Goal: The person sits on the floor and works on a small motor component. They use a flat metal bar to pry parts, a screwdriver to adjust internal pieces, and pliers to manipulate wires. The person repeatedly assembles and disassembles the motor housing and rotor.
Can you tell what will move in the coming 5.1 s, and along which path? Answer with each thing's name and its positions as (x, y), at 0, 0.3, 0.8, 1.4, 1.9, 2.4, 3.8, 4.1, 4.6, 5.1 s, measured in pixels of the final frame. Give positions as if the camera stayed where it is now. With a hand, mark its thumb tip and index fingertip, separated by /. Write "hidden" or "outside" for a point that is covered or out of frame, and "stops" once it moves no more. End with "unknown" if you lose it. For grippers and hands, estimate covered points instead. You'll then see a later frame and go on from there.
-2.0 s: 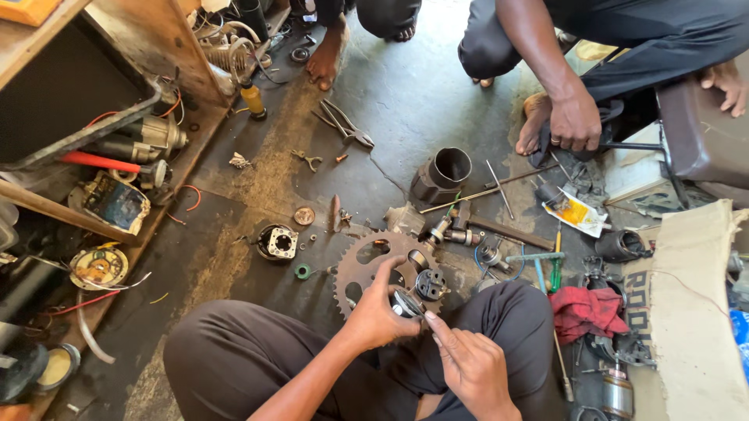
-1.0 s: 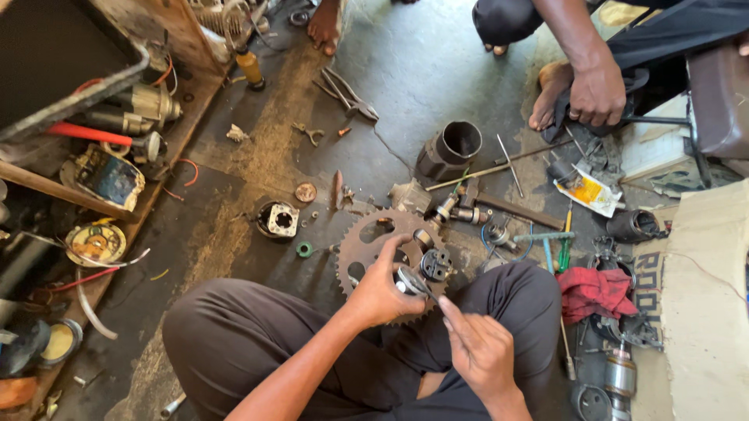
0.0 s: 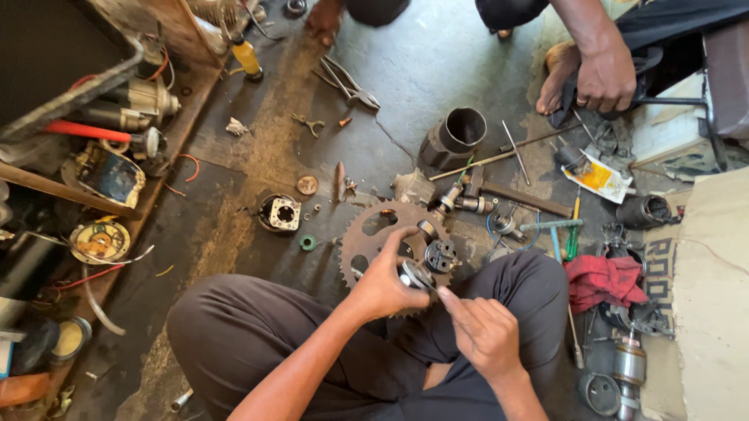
cylindrical motor body with silver end plate: (415, 277) (405, 273) (379, 274) (415, 276) (424, 286) (425, 282) (427, 293) (430, 291) (429, 292) (425, 305)
flat blue-grey metal bar: (438, 294) (455, 295) (425, 302) (457, 305) (450, 298) (443, 297) (456, 311) (452, 311) (446, 311) (444, 323)
left hand: (425, 296)/(416, 229) (416, 293)/(405, 226) (389, 295)/(382, 224) (429, 295)/(418, 234) (442, 300)/(420, 229) (446, 287)/(426, 230) (434, 314)/(432, 265) (441, 315)/(438, 300) stops
right hand: (453, 308)/(445, 285) (470, 316)/(467, 295) (445, 327)/(432, 300) (479, 331)/(473, 307) (465, 333)/(463, 305) (451, 328)/(451, 297) (467, 345)/(468, 316) (457, 344)/(462, 311) (453, 341)/(453, 314) (449, 354)/(448, 326)

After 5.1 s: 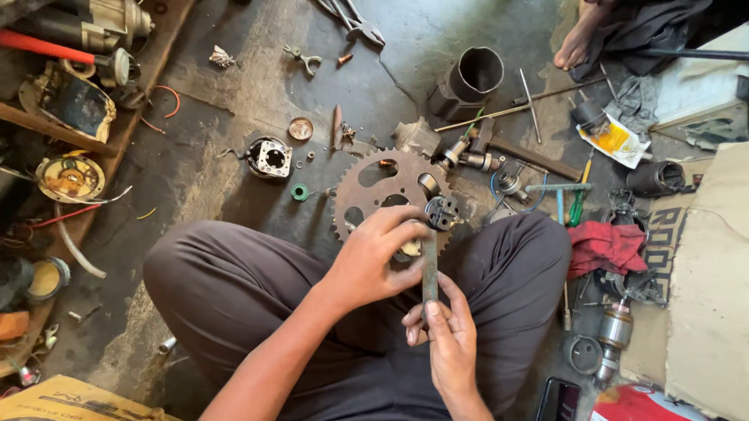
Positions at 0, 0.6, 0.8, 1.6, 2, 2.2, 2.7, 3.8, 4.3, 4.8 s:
cylindrical motor body with silver end plate: (408, 246) (407, 243) (408, 243) (414, 245) (419, 266) stops
flat blue-grey metal bar: (429, 271) (426, 265) (425, 265) (431, 336) (424, 336) stops
left hand: (421, 262)/(421, 238) (411, 264)/(416, 228) (411, 263)/(414, 226) (412, 264)/(418, 217) (419, 290)/(438, 237) (419, 293)/(440, 240) (420, 295)/(443, 244) (421, 290)/(445, 236) (419, 292)/(447, 245) (422, 282)/(446, 242)
right hand: (432, 305)/(434, 274) (424, 297)/(423, 273) (425, 300)/(423, 275) (458, 350)/(458, 345) (451, 295)/(454, 272) (444, 296)/(443, 279) (444, 288)/(451, 273) (441, 281)/(445, 272) (440, 287)/(445, 279) (448, 280)/(442, 277)

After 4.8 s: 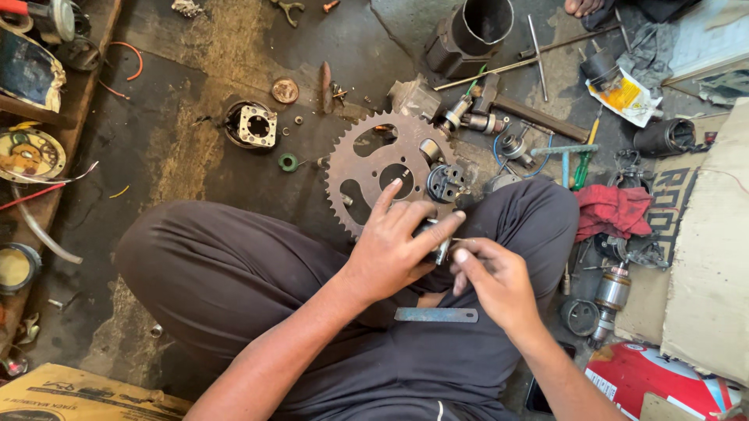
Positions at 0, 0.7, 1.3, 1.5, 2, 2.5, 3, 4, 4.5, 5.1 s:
cylindrical motor body with silver end plate: (435, 243) (433, 241) (433, 239) (437, 240) (438, 240) (430, 238) (431, 242) (426, 236) (423, 233) (425, 224)
left hand: (431, 258)/(459, 216) (429, 263)/(458, 210) (433, 246)/(461, 218) (435, 251)/(463, 224) (437, 253)/(469, 231) (426, 252)/(457, 216) (430, 251)/(459, 222) (426, 252)/(453, 217) (422, 248)/(449, 214) (437, 247)/(436, 193)
right hand: (459, 254)/(451, 250) (450, 260)/(459, 257) (450, 258)/(455, 253) (453, 252)/(447, 254) (464, 235)/(451, 253) (452, 261)/(461, 243) (453, 256)/(457, 240) (460, 256)/(464, 246) (472, 254)/(477, 247) (470, 254)/(475, 237)

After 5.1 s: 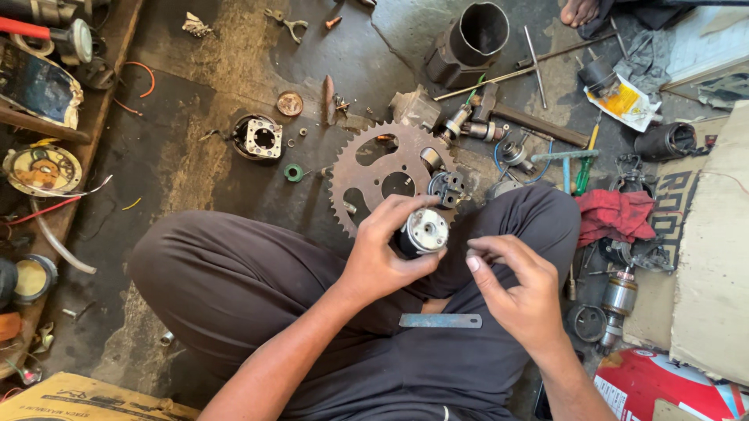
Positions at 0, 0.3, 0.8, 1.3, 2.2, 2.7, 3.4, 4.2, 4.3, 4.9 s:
cylindrical motor body with silver end plate: (425, 232) (428, 237) (430, 238) (391, 184) (412, 190) stops
round black end cap with terminals: (446, 189) (446, 189) (446, 189) (446, 189) (446, 189) (448, 189) (458, 246) (356, 197) (335, 175) (291, 133)
left hand: (437, 254)/(434, 201) (432, 262)/(438, 207) (434, 259)/(441, 207) (415, 208)/(398, 157) (417, 224)/(409, 151) (389, 213)/(370, 140) (440, 278)/(433, 208) (365, 220)/(346, 177) (337, 199)/(328, 156) (255, 105)/(307, 92)
right hand: (470, 260)/(474, 243) (444, 257)/(452, 240) (451, 253)/(456, 243) (551, 241)/(557, 234) (502, 239)/(510, 229) (432, 215)/(457, 165) (439, 274)/(466, 213) (554, 188)/(553, 185) (533, 186)/(534, 182) (515, 179)/(513, 152)

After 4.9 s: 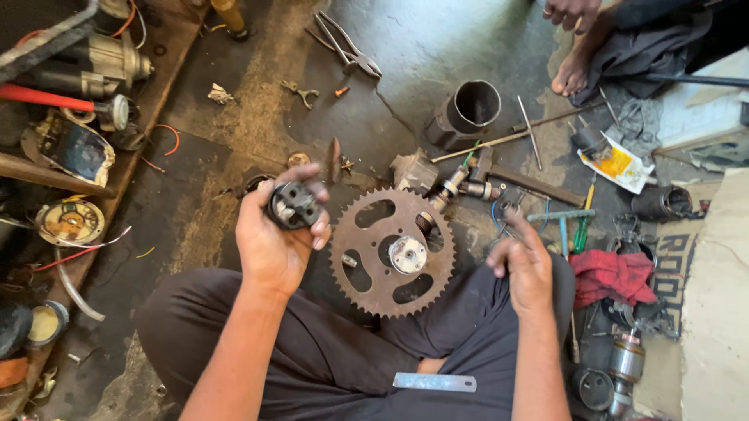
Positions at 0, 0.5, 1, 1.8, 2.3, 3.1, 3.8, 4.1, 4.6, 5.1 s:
round black end cap with terminals: (294, 206) (284, 222) (298, 229) (310, 230) (345, 247) (353, 261) (403, 294) (407, 308) (373, 300) (391, 312)
screwdriver with yellowish translucent handle: hidden hidden hidden hidden hidden (594, 221) (519, 330) (524, 363) (513, 358) (427, 335)
left hand: (263, 179)/(311, 168) (257, 195)/(302, 196) (274, 200)/(307, 212) (286, 203)/(319, 206) (326, 210)/(359, 227) (337, 231)/(386, 230) (431, 319)/(418, 258) (433, 339)/(426, 273) (363, 260)/(391, 280) (383, 282)/(407, 293)
right hand: (507, 243)/(506, 216) (464, 249)/(465, 241) (457, 257)/(461, 242) (453, 259)/(459, 245) (579, 262)/(602, 248) (588, 224)/(612, 208) (549, 329)/(546, 313) (539, 329)/(532, 303) (500, 345)/(498, 329) (420, 338)/(415, 320)

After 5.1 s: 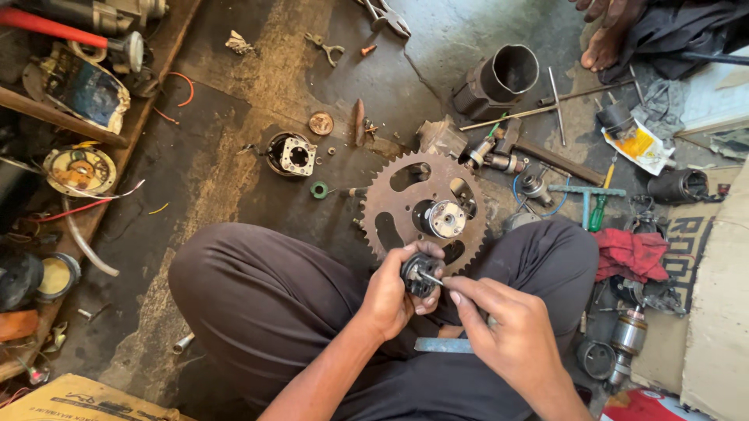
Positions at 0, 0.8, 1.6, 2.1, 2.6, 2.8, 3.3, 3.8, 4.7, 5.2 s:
screwdriver with yellowish translucent handle: (462, 295) (443, 281) (434, 274) (450, 270) (441, 267) (442, 264) (476, 307) (444, 266) (439, 262) (466, 274)
left hand: (410, 246)/(435, 257) (415, 246)/(435, 264) (414, 252)/(431, 267) (434, 241)/(442, 268) (436, 244)/(440, 266) stops
right hand: (455, 298)/(450, 280) (454, 301)/(438, 271) (452, 291)/(437, 273) (463, 281)/(452, 261) (452, 326)/(446, 263) (464, 297)/(447, 262) (453, 272)/(443, 269) (457, 326)/(449, 267) (459, 325)/(448, 268) (456, 275)/(456, 254)

